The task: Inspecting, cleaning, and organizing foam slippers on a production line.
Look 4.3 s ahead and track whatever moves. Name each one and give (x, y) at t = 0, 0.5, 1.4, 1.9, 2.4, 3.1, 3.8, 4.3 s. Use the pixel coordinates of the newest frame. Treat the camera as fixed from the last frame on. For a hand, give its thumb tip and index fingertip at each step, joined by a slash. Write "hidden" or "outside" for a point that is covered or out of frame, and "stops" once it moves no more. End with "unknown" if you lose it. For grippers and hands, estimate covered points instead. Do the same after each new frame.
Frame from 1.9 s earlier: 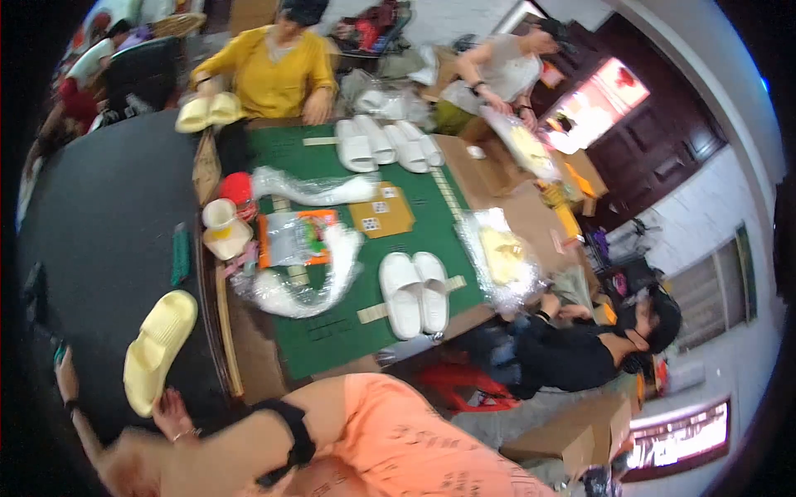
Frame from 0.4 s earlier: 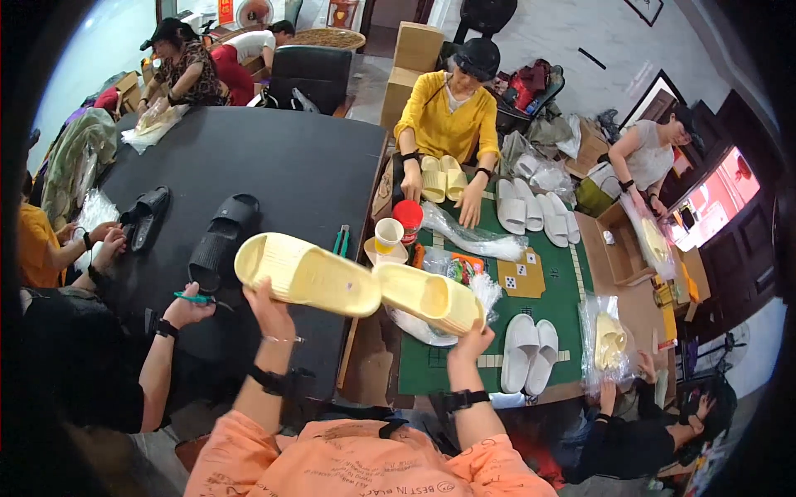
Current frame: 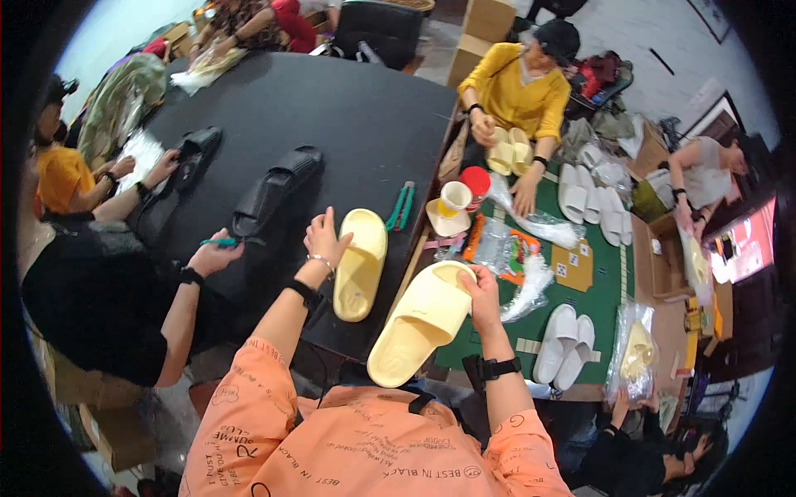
yellow foam slipper: (359, 263) (359, 264) (375, 285) stops
yellow foam slipper: (420, 323) (299, 272) (329, 285) stops
thin white plastic tie: hidden hidden hidden hidden (552, 299) hidden hidden (343, 288)
left hand: (349, 234)/(331, 213) (291, 268)/(276, 249) (415, 341)/(422, 333) (457, 333)/(467, 321) (458, 335)/(469, 321) (467, 339)/(472, 328) (324, 320)/(327, 328) (331, 269)/(334, 268)
right hand: (463, 274)/(464, 270) (376, 264)/(396, 238) (548, 294)/(550, 299) (558, 292)/(557, 294) (575, 290)/(576, 291) (611, 277)/(608, 279) (454, 272)/(453, 267) (348, 311)/(352, 314)

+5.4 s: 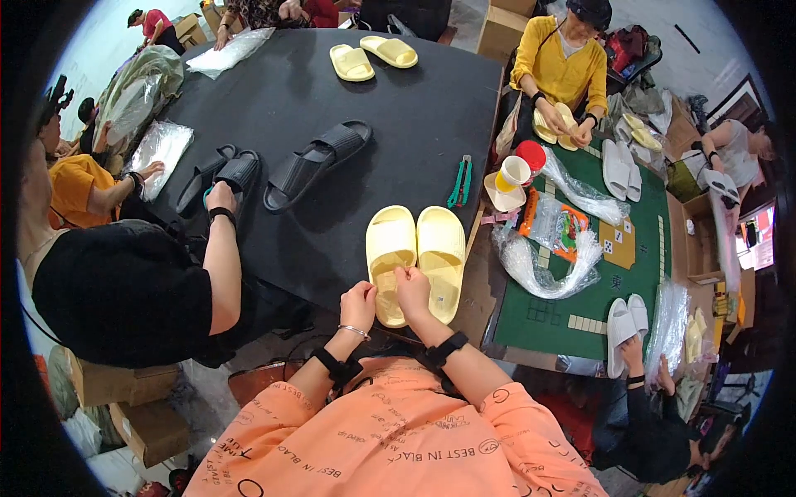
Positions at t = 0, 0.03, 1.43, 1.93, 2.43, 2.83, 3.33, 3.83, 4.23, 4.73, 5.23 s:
yellow foam slipper: (440, 261) (440, 261) (440, 261) (443, 257) (474, 278) (556, 325) (585, 326) (570, 348) stops
yellow foam slipper: (391, 261) (391, 261) (396, 261) (404, 272) (436, 310) (593, 323) (598, 335) (623, 344) stops
thin white plastic tie: (387, 278) (387, 278) hidden hidden hidden hidden hidden hidden (568, 310) hidden hidden
left hand: (374, 287)/(372, 290) (375, 284)/(373, 287) (385, 224)/(376, 227) (422, 211)/(419, 211) (452, 241)/(447, 241) (544, 288)/(538, 290) (571, 303)/(568, 304) (555, 306)/(557, 303) (569, 310)/(568, 303) (582, 295)/(572, 288) (568, 294)/(557, 277)
right hand: (398, 268)/(397, 274) (395, 270)/(395, 277) (383, 267)/(380, 266) (437, 253)/(431, 251) (447, 267)/(447, 268) (543, 310)/(542, 310) (571, 337)/(569, 331) (620, 310)/(614, 276) (570, 315)/(567, 310) (579, 310)/(573, 307) (574, 311)/(568, 313)

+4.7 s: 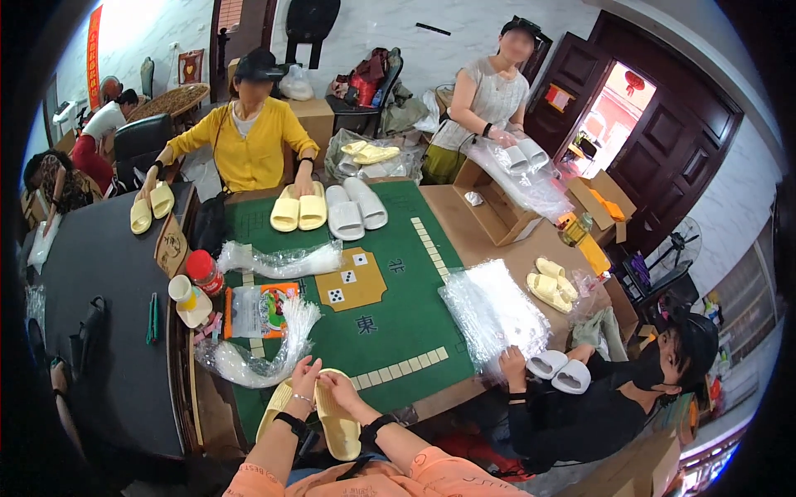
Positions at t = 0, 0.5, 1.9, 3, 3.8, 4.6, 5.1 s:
left hand: (316, 361)/(311, 357) (301, 367)/(283, 356) (308, 384)/(307, 382) (320, 382)/(322, 382) (319, 384)/(319, 386) (313, 376)/(316, 379) (313, 376)/(314, 378)
right hand: (323, 376)/(319, 375) (321, 379)/(321, 382) (313, 378)/(313, 379) (330, 376)/(327, 377) (321, 385)/(319, 386) (479, 224)/(495, 213) (314, 385)/(312, 380)

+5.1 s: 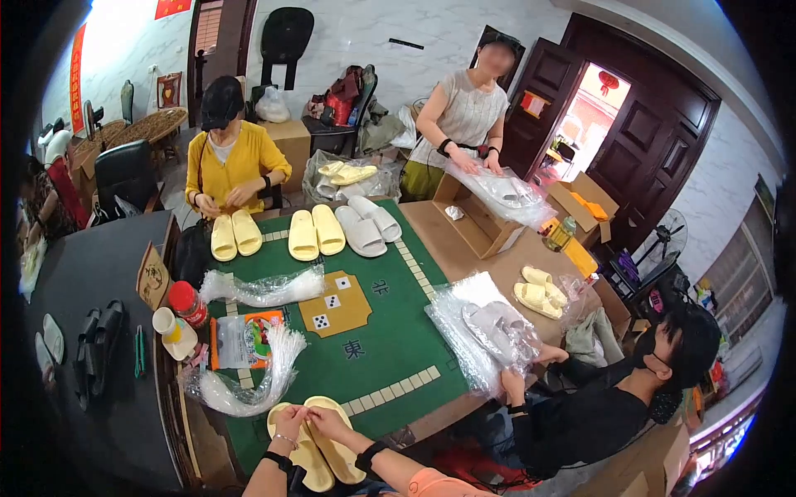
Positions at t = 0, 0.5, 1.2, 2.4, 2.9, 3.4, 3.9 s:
left hand: (304, 408)/(306, 410) (302, 409)/(302, 413) (290, 397)/(281, 383) (307, 415)/(306, 415) (312, 411)/(313, 410) stops
right hand: (307, 418)/(304, 412) (308, 411)/(308, 412) (313, 410)/(312, 413) (312, 409)/(312, 413) (319, 409)/(321, 413) stops

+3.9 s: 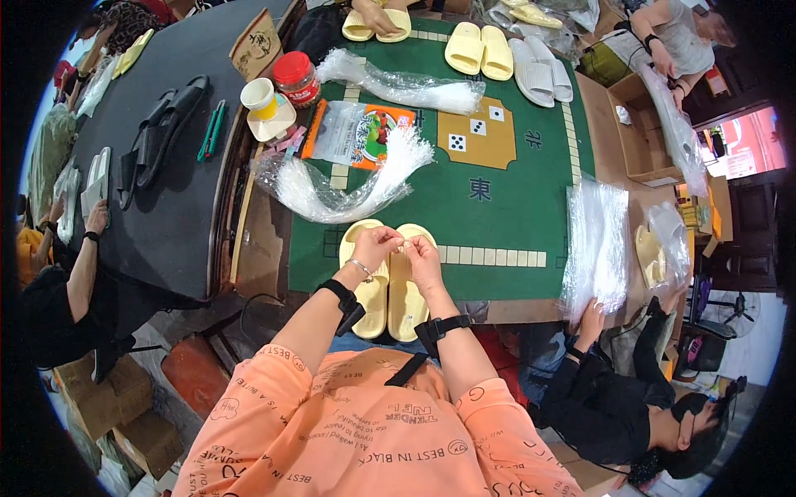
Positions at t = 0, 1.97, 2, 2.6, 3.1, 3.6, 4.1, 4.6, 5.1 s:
thin white plastic tie: hidden hidden hidden hidden hidden hidden hidden (423, 194) (452, 206)
left hand: (401, 241)/(401, 240) (344, 270)/(349, 271) (344, 271)/(351, 271) (249, 242)/(256, 240) (339, 234)/(334, 203) (360, 221)/(354, 208) (351, 231)/(350, 229) (357, 232)/(357, 225) (362, 231)/(361, 224)
right hand: (406, 243)/(405, 248) (450, 288)/(450, 278) (443, 290)/(443, 280) (420, 297)/(422, 298) (399, 292)/(404, 282) (421, 200)/(430, 196) (417, 190)/(419, 190) (435, 196)/(436, 199) (501, 192)/(488, 193)

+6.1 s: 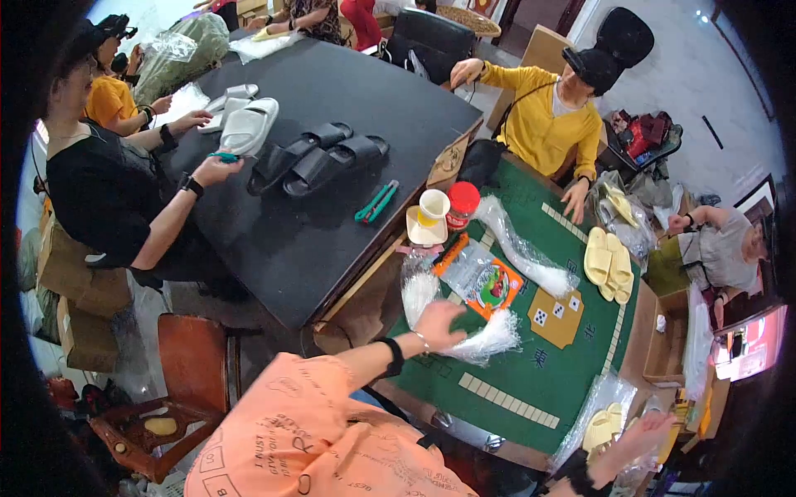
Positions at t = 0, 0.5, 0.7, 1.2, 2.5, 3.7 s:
black foam slipper: (321, 171) (324, 175) (317, 169) (370, 235) (514, 432) (480, 395)
black foam slipper: (357, 154) (358, 155) (348, 140) (429, 217) (513, 379) (440, 371)
left hand: (454, 330)/(453, 304) (314, 199)/(312, 191) (294, 203)/(304, 199) (314, 260)/(327, 255) (509, 381)/(514, 359) (442, 357)/(441, 348)
right hand: (670, 419)/(661, 420) (542, 396)/(543, 389) (590, 429)/(598, 434) (573, 443)/(572, 444) (534, 423)/(530, 417) (475, 392)/(473, 392)

